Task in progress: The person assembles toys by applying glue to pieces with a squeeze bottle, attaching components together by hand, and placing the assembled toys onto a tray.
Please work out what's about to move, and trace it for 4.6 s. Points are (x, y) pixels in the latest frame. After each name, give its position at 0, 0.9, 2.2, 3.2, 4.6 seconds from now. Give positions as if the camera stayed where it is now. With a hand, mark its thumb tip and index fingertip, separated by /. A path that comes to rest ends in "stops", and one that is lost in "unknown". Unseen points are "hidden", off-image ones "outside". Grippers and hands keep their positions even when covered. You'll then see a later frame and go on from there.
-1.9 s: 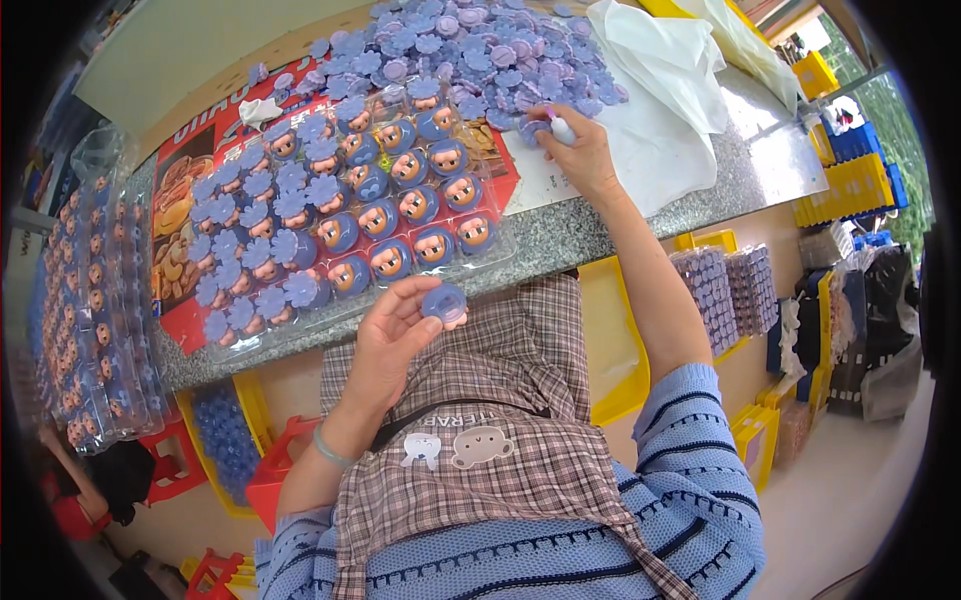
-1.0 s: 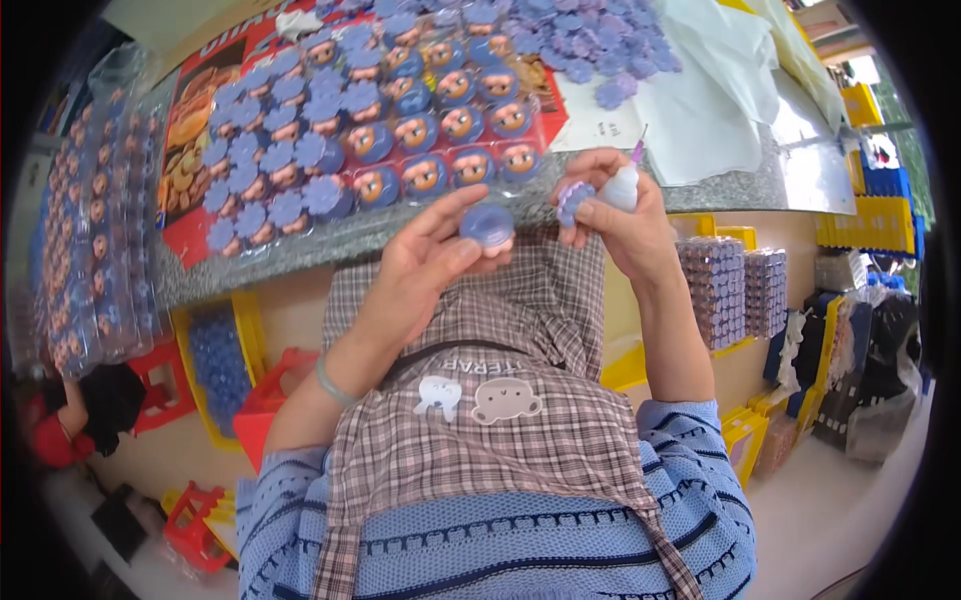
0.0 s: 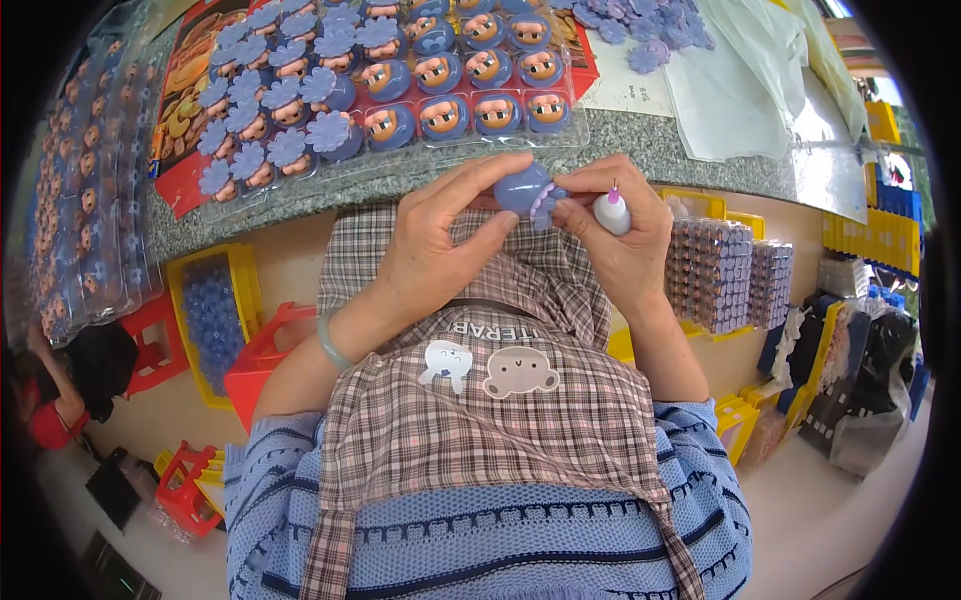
glue squeeze bottle with pink nozzle: (613, 211) (568, 230) (549, 262) (466, 203) (502, 211)
blue doll head: (522, 189) (504, 196) (500, 232) (420, 195) (462, 186)
purple flower-shaped cap: (545, 204) (512, 207) (504, 243) (418, 209) (461, 160)
left hand: (511, 218)/(525, 159) (513, 221)/(516, 173) (498, 274)/(504, 212) (411, 227)/(406, 165) (457, 214)/(443, 132)
right hand: (559, 206)/(562, 181) (529, 220)/(544, 189) (509, 260)/(515, 219) (405, 215)/(434, 175) (455, 213)/(459, 133)

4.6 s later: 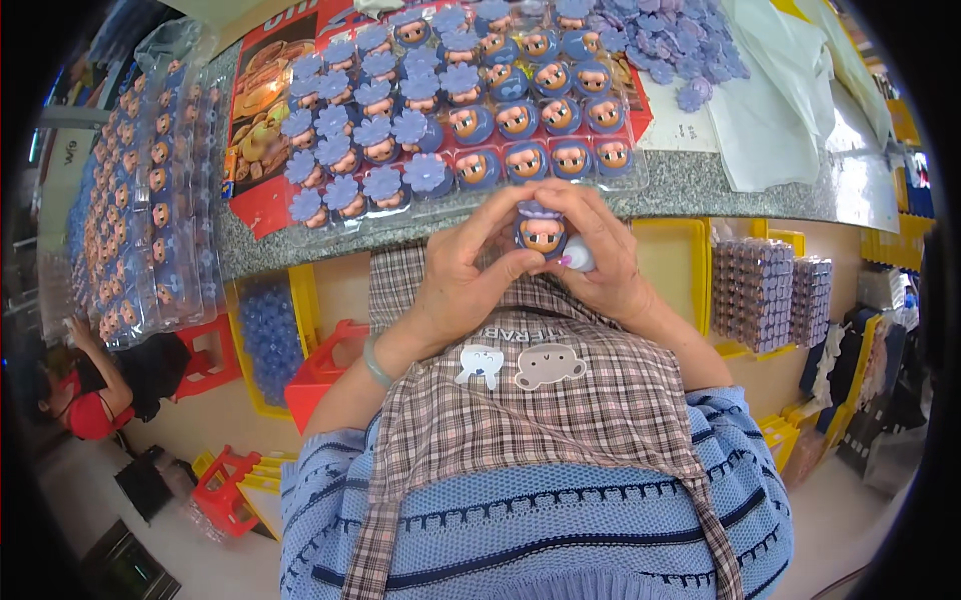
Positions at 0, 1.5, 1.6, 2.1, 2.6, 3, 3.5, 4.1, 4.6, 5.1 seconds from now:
glue squeeze bottle with pink nozzle: (577, 256) (635, 232) (631, 234) (632, 232) (639, 231) (650, 222) (652, 196) (653, 193) (646, 204) (647, 206)
blue doll head: (541, 232) (531, 22) stops
purple flower-shaped cap: (539, 210) (532, 9) stops
blue doll head: (497, 46) (497, 46) (497, 46) (497, 46) (502, 53) (498, 5) (539, 169) (536, 193) (538, 199) (537, 202)
left hand: (538, 258)/(526, 187) (487, 23)/(482, 11) (484, 46)/(479, 34) (462, 55)/(458, 43) (494, 58)/(491, 41) (494, 24)/(481, 5) (530, 174)/(537, 145) (522, 193)/(533, 157) (523, 198)/(538, 165) (527, 202)/(534, 171)
right hand: (534, 256)/(543, 191) (597, 228)/(611, 188) (593, 229)/(605, 189) (597, 225)/(605, 188) (604, 221)/(611, 185) (612, 219)/(616, 184) (643, 198)/(639, 175) (648, 197)/(663, 139) (641, 215)/(661, 149) (633, 220)/(660, 162)

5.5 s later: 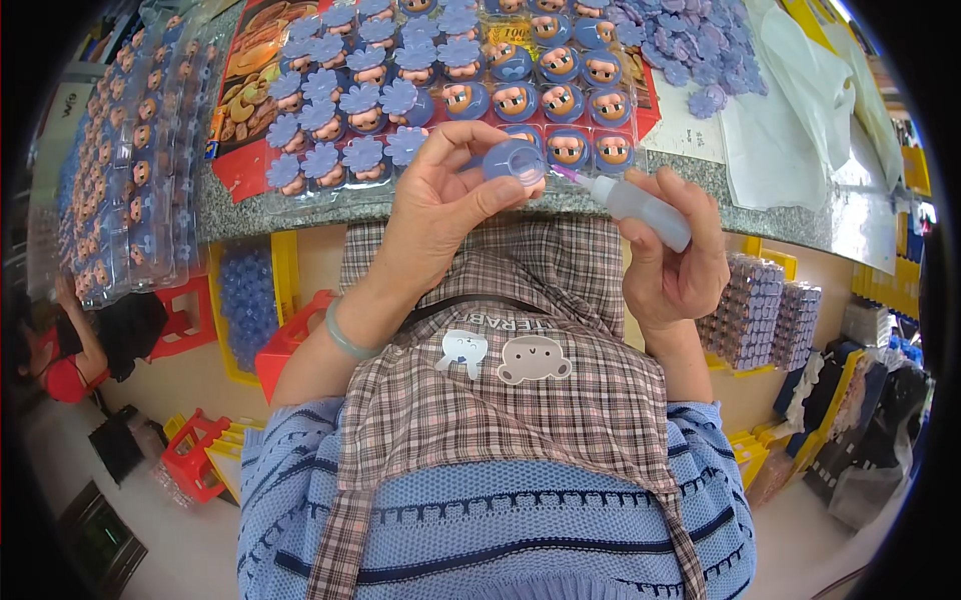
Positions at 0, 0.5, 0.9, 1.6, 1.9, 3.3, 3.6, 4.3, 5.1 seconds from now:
glue squeeze bottle with pink nozzle: (643, 210) (634, 208) (630, 208) (644, 212) (639, 208) (713, 112) (706, 156) (636, 208) (623, 222)
blue doll head: (514, 167) (507, 157) (515, 157) (523, 174) (516, 167) hidden (526, 178) (540, 186) (542, 193)
purple flower-shaped cap: (701, 103) (701, 103) (701, 103) (701, 103) (701, 103) (693, 106) (666, 143) (573, 210) (563, 210)
right hand: (607, 219)/(668, 169) (596, 217)/(656, 170) (597, 219)/(642, 167) (615, 221)/(661, 173) (618, 219)/(654, 169) (702, 106)/(716, 104) (665, 147)/(670, 123) (581, 212)/(583, 174) (582, 216)/(582, 187)

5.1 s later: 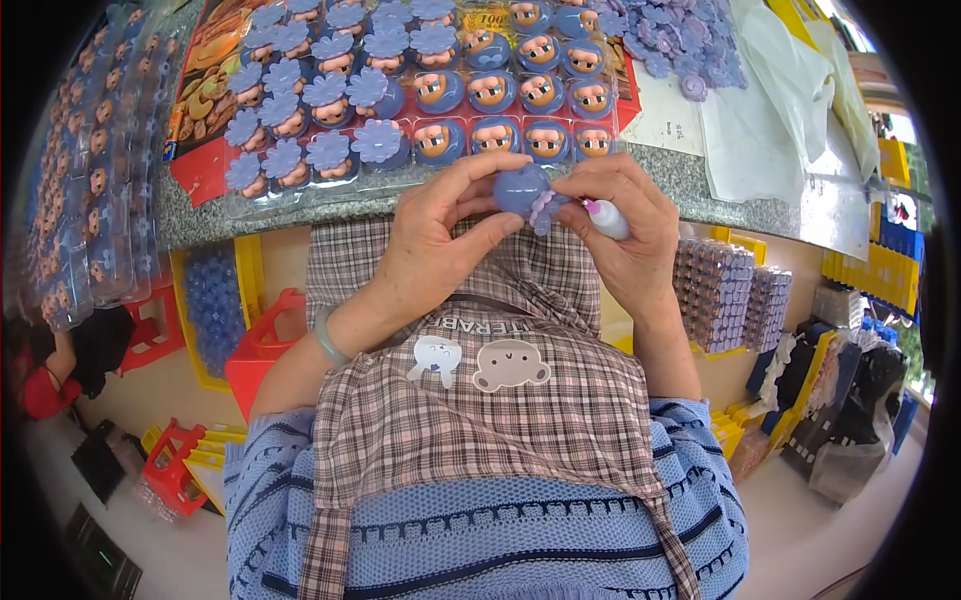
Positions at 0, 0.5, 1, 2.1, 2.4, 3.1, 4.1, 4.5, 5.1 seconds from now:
glue squeeze bottle with pink nozzle: (607, 219) (595, 236) (586, 242) (564, 242) (590, 243) (569, 255) (597, 230) stops
blue doll head: (521, 189) (523, 193) (520, 196) (513, 204) (513, 211) (532, 226) (476, 12) (479, 12) hidden
purple flower-shaped cap: (545, 208) (544, 216) (542, 219) (517, 215) (516, 215) (537, 202) (494, 40) outside hidden
left hand: (513, 221)/(521, 161) (510, 223)/(522, 164) (510, 227)/(523, 169) (519, 219)/(525, 181) (503, 196)/(523, 175) (521, 247)/(526, 176) (485, 20)/outside (466, 15)/outside (519, 21)/(521, 0)
right hand: (563, 213)/(564, 183) (567, 219)/(564, 193) (560, 218)/(562, 195) (516, 225)/(542, 186) (530, 233)/(551, 177) (513, 258)/(545, 185) (555, 220)/(574, 178) (559, 218)/(574, 181) (561, 214)/(575, 179)

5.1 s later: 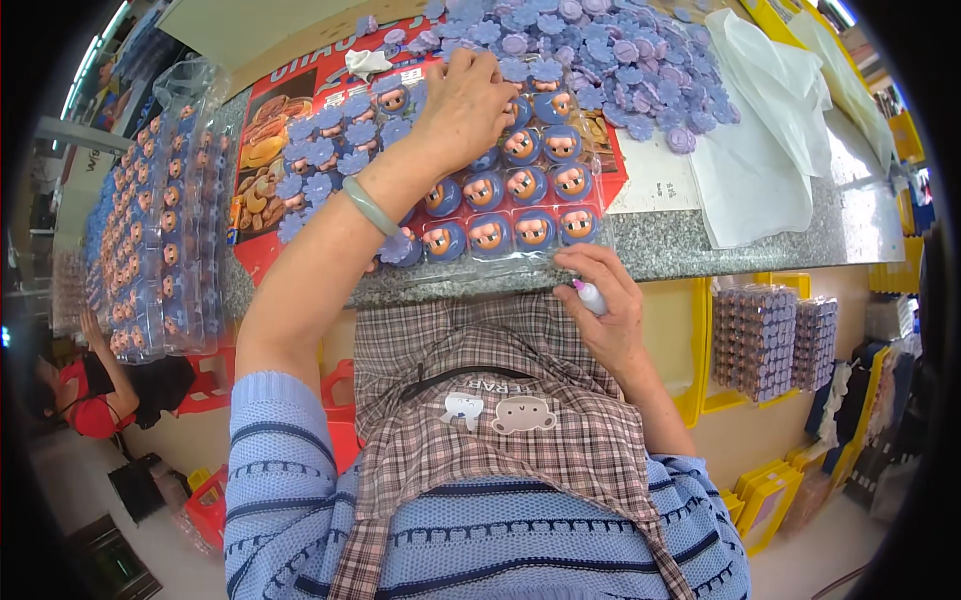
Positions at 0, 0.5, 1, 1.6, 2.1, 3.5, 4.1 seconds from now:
glue squeeze bottle with pink nozzle: (590, 297) (613, 277) (608, 263) (586, 276) (582, 280) (585, 285) (578, 287)
blue doll head: (514, 111) (508, 154) (492, 268) (489, 274) (495, 279) (484, 268) (481, 265)
left hand: (506, 116)/(505, 95) (510, 167)/(499, 139) (486, 290)/(501, 241) (476, 285)/(495, 244) (480, 291)/(500, 248) (480, 284)/(479, 242) (487, 289)/(473, 241)
right hand: (558, 292)/(563, 260) (593, 284)/(597, 253) (598, 268)/(606, 227) (583, 284)/(601, 227) (581, 287)/(597, 236) (565, 300)/(593, 254) (561, 296)/(588, 252)

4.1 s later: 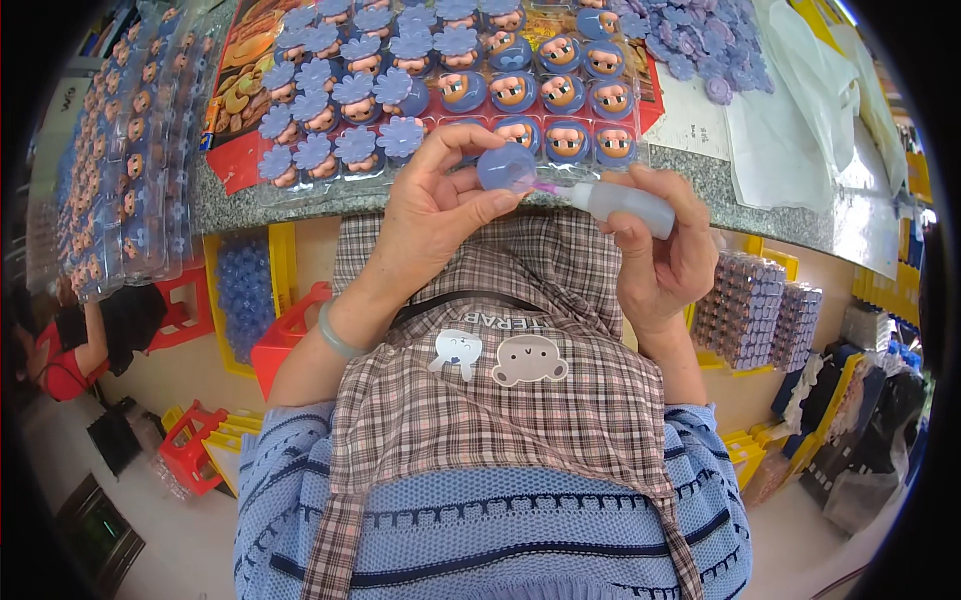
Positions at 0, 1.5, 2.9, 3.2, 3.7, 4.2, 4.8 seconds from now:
glue squeeze bottle with pink nozzle: (625, 206) (671, 143) (611, 212) (604, 220) (586, 233) (578, 256) (591, 256)
blue doll head: (506, 169) (489, 178) (530, 191) (531, 193) (534, 197) (530, 203) (554, 225)
purple flower-shaped cap: hidden (634, 138) (553, 211) (548, 212) (536, 208) (532, 192) (555, 201)
left hand: (512, 196)/(499, 141) (490, 197)/(489, 139) (513, 217)/(540, 166) (530, 223)/(547, 166) (532, 218)/(540, 176) (512, 172)/(534, 147) (546, 249)/(551, 175)
right hand: (604, 213)/(641, 169) (643, 142)/(638, 124) (558, 213)/(566, 190) (550, 220)/(565, 192) (535, 223)/(555, 193) (531, 240)/(557, 169) (536, 248)/(568, 177)

